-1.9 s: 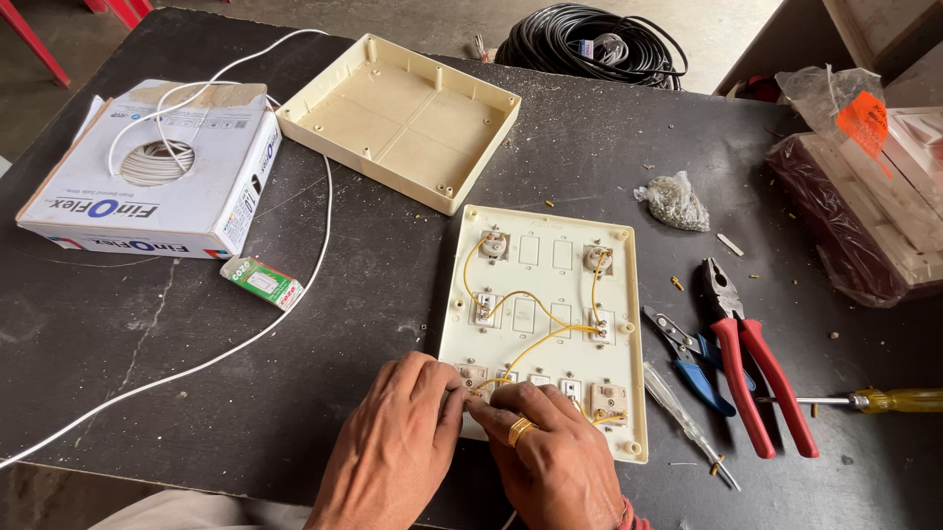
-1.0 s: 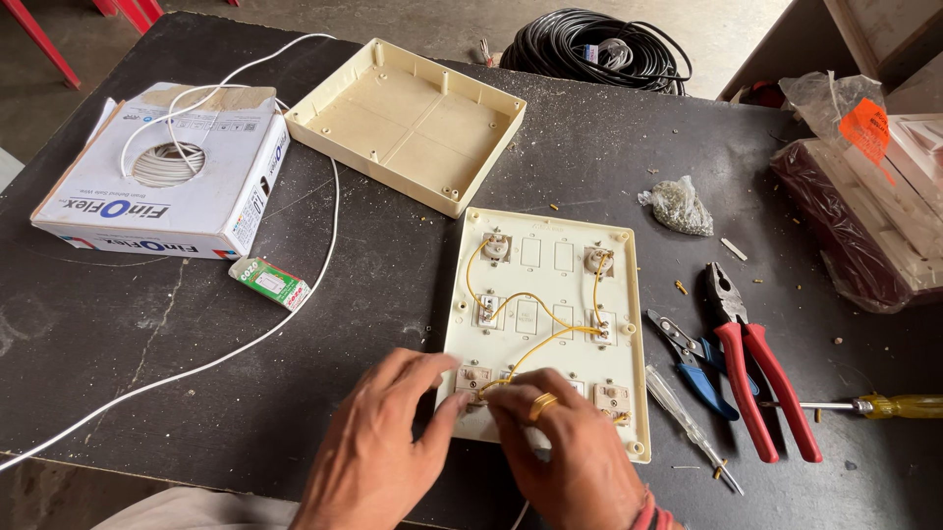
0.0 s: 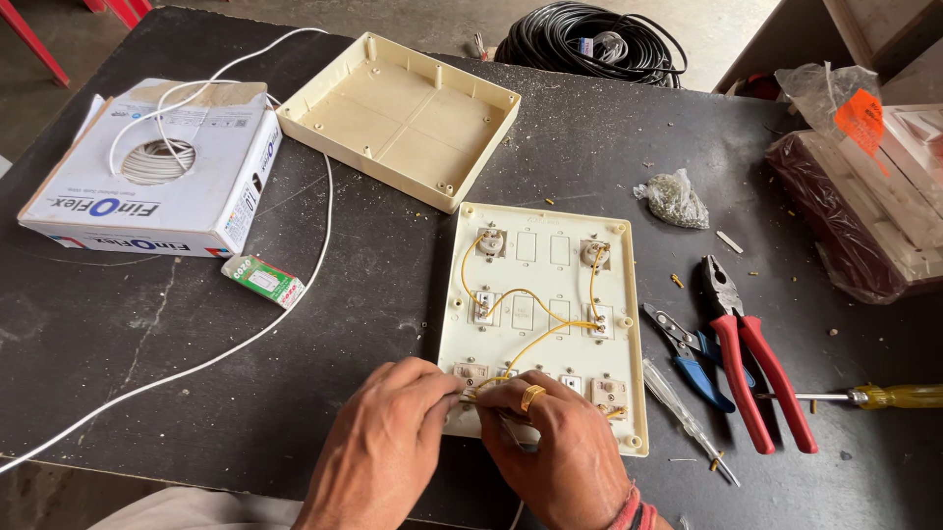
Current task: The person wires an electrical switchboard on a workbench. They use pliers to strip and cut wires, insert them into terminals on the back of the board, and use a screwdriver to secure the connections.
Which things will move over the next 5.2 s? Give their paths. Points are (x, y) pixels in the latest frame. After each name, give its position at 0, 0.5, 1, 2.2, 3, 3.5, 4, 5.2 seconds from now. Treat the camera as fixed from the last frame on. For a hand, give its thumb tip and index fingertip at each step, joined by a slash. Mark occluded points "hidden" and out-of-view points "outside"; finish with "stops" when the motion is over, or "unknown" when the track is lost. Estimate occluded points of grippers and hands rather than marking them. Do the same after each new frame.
long white wire: (221, 356) (223, 359) (224, 359) (224, 357) (209, 360) (188, 368) stops
clear tester screwdriver: (685, 418) (685, 418) (685, 418) (685, 418) (681, 395) (502, 329) (458, 346) (425, 372)
left hand: (445, 400)/(453, 378) (450, 411)/(456, 382) (450, 406)/(454, 384) (451, 404)/(450, 384) (461, 394)/(440, 373) (462, 387)/(438, 373) (458, 392)/(437, 370) (455, 395)/(435, 378)
right hand: (487, 422)/(481, 397) (487, 429)/(481, 405) (488, 419)/(480, 400) (481, 414)/(485, 396) (684, 405)/(691, 350) (507, 362)/(534, 271) (479, 377)/(473, 293) (467, 395)/(413, 362)

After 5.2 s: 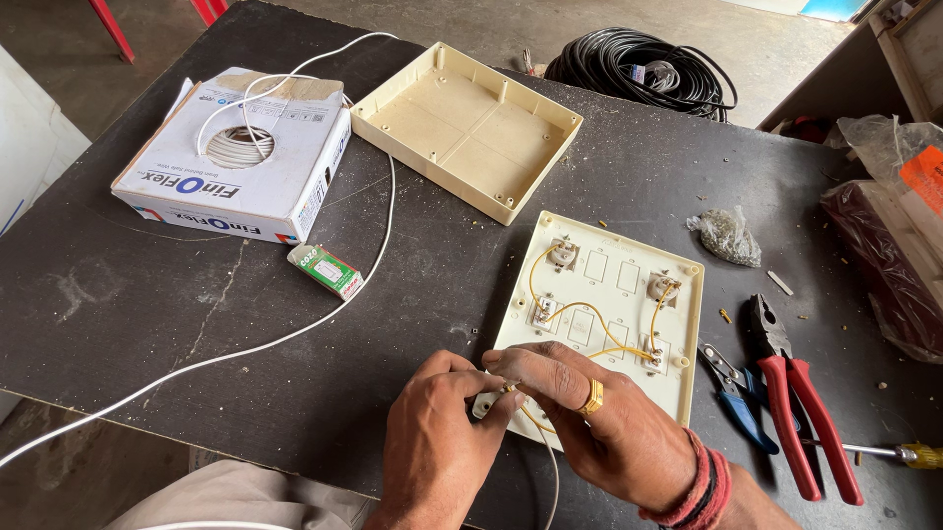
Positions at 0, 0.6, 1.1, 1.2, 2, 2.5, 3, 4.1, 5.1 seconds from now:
cream switchboard panel with yellow wiring: (601, 333) (599, 333) (600, 335) (600, 332) (599, 334) (601, 333) (599, 332) (598, 347) (608, 351)
long white wire: (274, 344) (272, 345) (273, 345) (270, 344) (270, 346) (271, 343) (269, 343) (275, 343) (232, 299)
clear tester screwdriver: (519, 374) (536, 362) (531, 366) (527, 363) (523, 358) (524, 354) (522, 360) (691, 293) hidden
left hand: (518, 400)/(495, 381) (516, 402)/(496, 381) (518, 399)/(497, 382) (517, 398)/(495, 384) (516, 402)/(497, 387) (516, 398)/(496, 383) (517, 398)/(495, 384) (522, 413)/(480, 413) (453, 397)/(427, 393)
right hand: (540, 401)/(501, 363) (540, 383)/(535, 308) (525, 371)/(528, 299) (537, 376)/(528, 314) (529, 381)/(513, 312) (535, 390)/(520, 312) (532, 388)/(511, 310) (662, 317)/(664, 261) (688, 380)/(713, 384)

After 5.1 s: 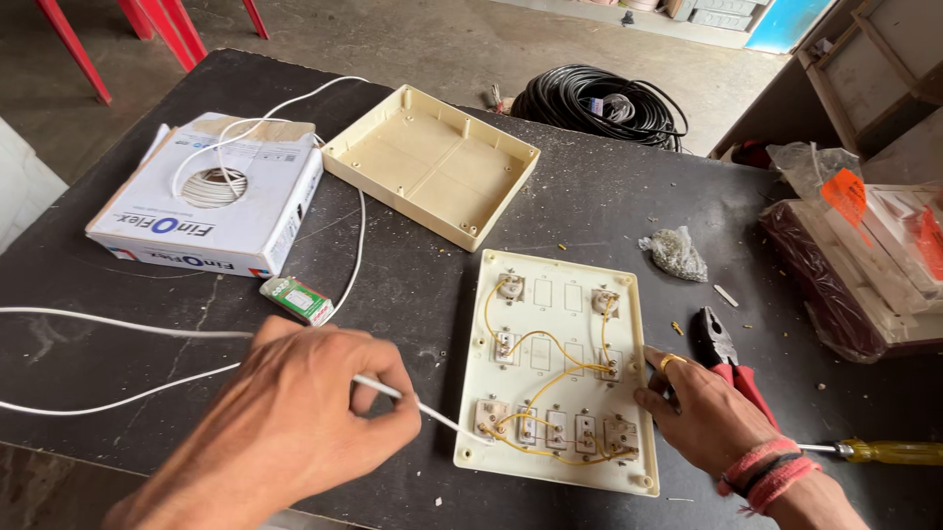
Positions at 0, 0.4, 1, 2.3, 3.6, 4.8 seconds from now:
cream switchboard panel with yellow wiring: (557, 368) (560, 367) (551, 364) (544, 380) stops
long white wire: (192, 334) (171, 383) (140, 274) (210, 314) (202, 336) (177, 344)
red-handled pliers: (731, 375) (731, 375) (731, 375) (731, 375) (770, 377) (545, 461)
left hand: (405, 417)/(382, 415) (343, 516)/(334, 506) (421, 357)/(414, 324) (461, 311)/(455, 314) (443, 306)/(440, 308) (436, 335)/(431, 337)
right hand: (632, 391)/(656, 394) (634, 388)/(650, 357) (633, 381)/(621, 330) (629, 371)/(598, 325) (750, 380)/(776, 399) (587, 410)/(584, 406)

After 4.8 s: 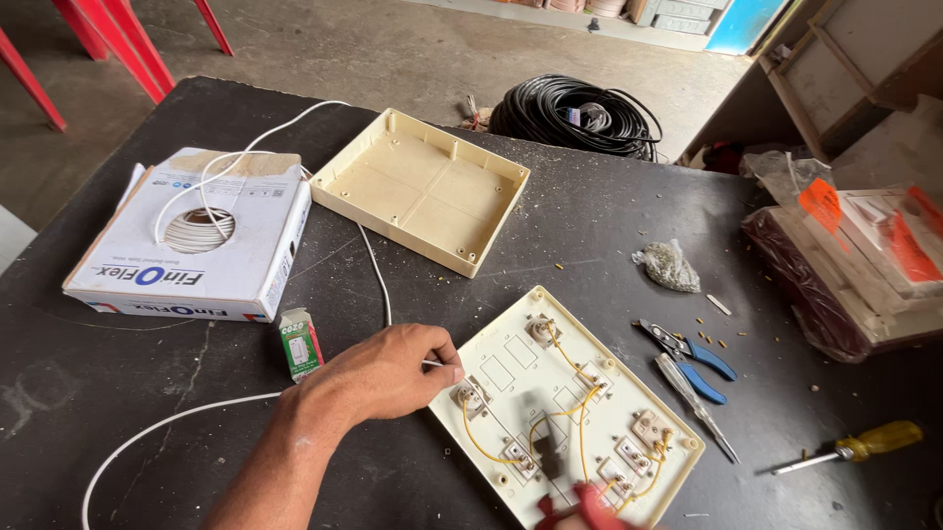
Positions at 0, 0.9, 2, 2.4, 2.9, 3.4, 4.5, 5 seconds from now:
red-handled pliers: (572, 493) (466, 445) (456, 399) (441, 391) (447, 389) (435, 383) (790, 410) (816, 415)
left hand: (456, 376)/(449, 377) (447, 347)/(444, 346) (450, 342)/(446, 335) (454, 326)/(449, 325) (445, 324)/(441, 324) (398, 257)/(390, 258) (431, 318)/(425, 309) (426, 314)/(420, 302)
right hand: (609, 438)/(604, 431) (465, 466)/(482, 464) (446, 395)/(452, 434) (450, 378)/(415, 397) (438, 382)/(420, 407) (465, 367)/(427, 384) (745, 431)/(797, 404) (684, 392)/(702, 351)

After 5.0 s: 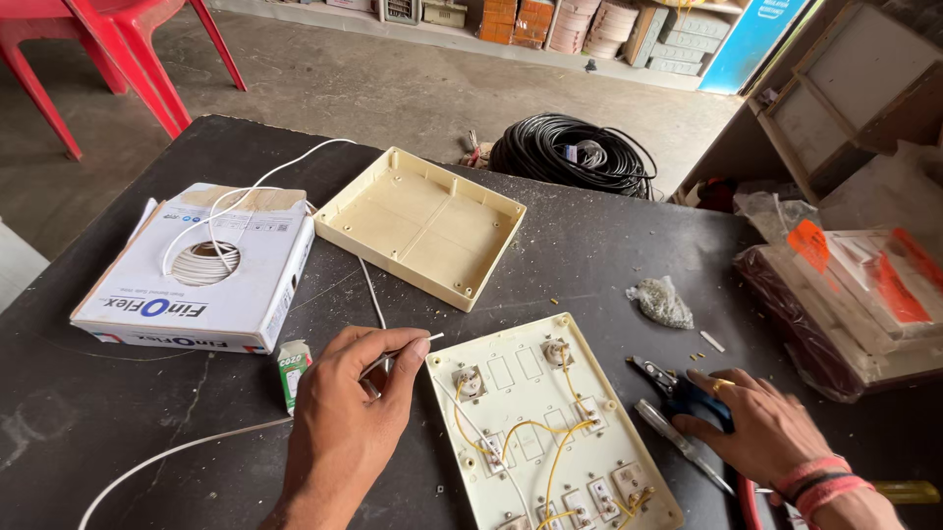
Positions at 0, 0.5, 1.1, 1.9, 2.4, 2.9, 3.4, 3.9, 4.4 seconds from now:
long white wire: (206, 439) (255, 447) (319, 459) (323, 461) (338, 468) (323, 461) (343, 467) (335, 470) (373, 491)
blue-handled wire stripper: (681, 392) (700, 396) (563, 410) (553, 412) (562, 398) (668, 357) (566, 412) (557, 409) (551, 425)
left hand: (425, 346)/(420, 333) (469, 363)/(472, 359) (515, 384)/(519, 388) (518, 385)/(524, 391) (530, 377)/(533, 388) (514, 387)/(519, 392) (524, 391)/(528, 395) (523, 390)/(526, 399) (576, 422)/(569, 428)
right hand: (681, 426)/(699, 385) (717, 367)/(685, 367) (553, 425)/(549, 359) (541, 425)/(558, 401) (550, 409)/(549, 427) (660, 354)/(633, 351) (549, 418)/(546, 380) (541, 416)/(552, 398) (687, 301)/(659, 332)

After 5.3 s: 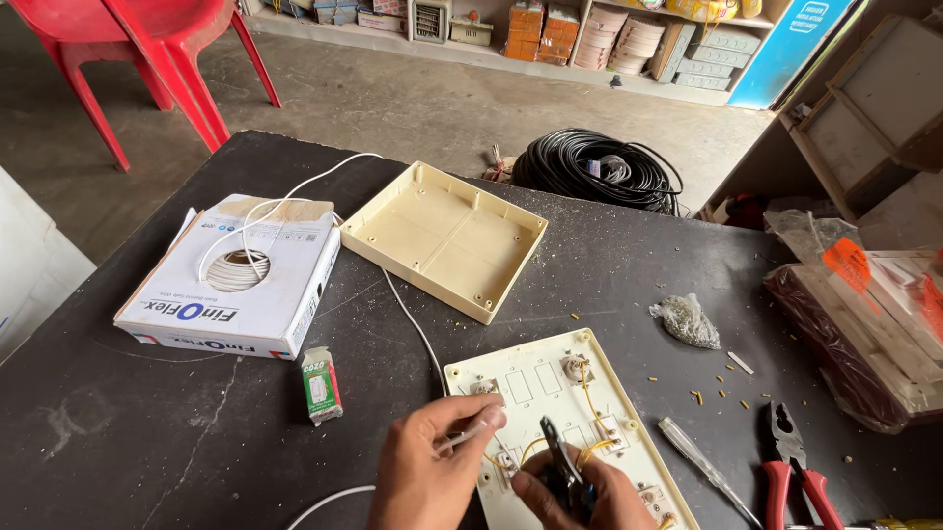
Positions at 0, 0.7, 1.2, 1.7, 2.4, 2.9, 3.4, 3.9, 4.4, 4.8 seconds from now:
long white wire: (346, 492) (391, 494) (397, 492) (403, 492) (401, 488) (406, 500) (393, 499) (387, 500) (387, 498) (389, 492)
short white wire piece: (488, 453) (544, 444) (547, 459) (546, 462) (545, 461) (593, 480) (533, 466) stops
blue-handled wire stripper: (563, 465) (619, 417) (606, 426) (598, 426) (596, 422) (603, 426) (610, 429) (585, 435) (584, 433) (588, 425)
left hand: (502, 415)/(494, 408) (557, 411)/(561, 429) (564, 426)/(569, 409) (561, 425)/(563, 419) (566, 410)/(561, 402) (581, 445)/(583, 438) (549, 420)/(551, 407) (550, 419)/(550, 413) stops
right hand: (512, 476)/(526, 483) (605, 423)/(614, 405) (592, 429)/(595, 402) (585, 434)/(596, 409) (580, 419)/(594, 410) (688, 327)/(666, 369) (594, 432)/(600, 423) (572, 438)/(579, 413) (577, 443)/(582, 420) (583, 428)/(589, 415)

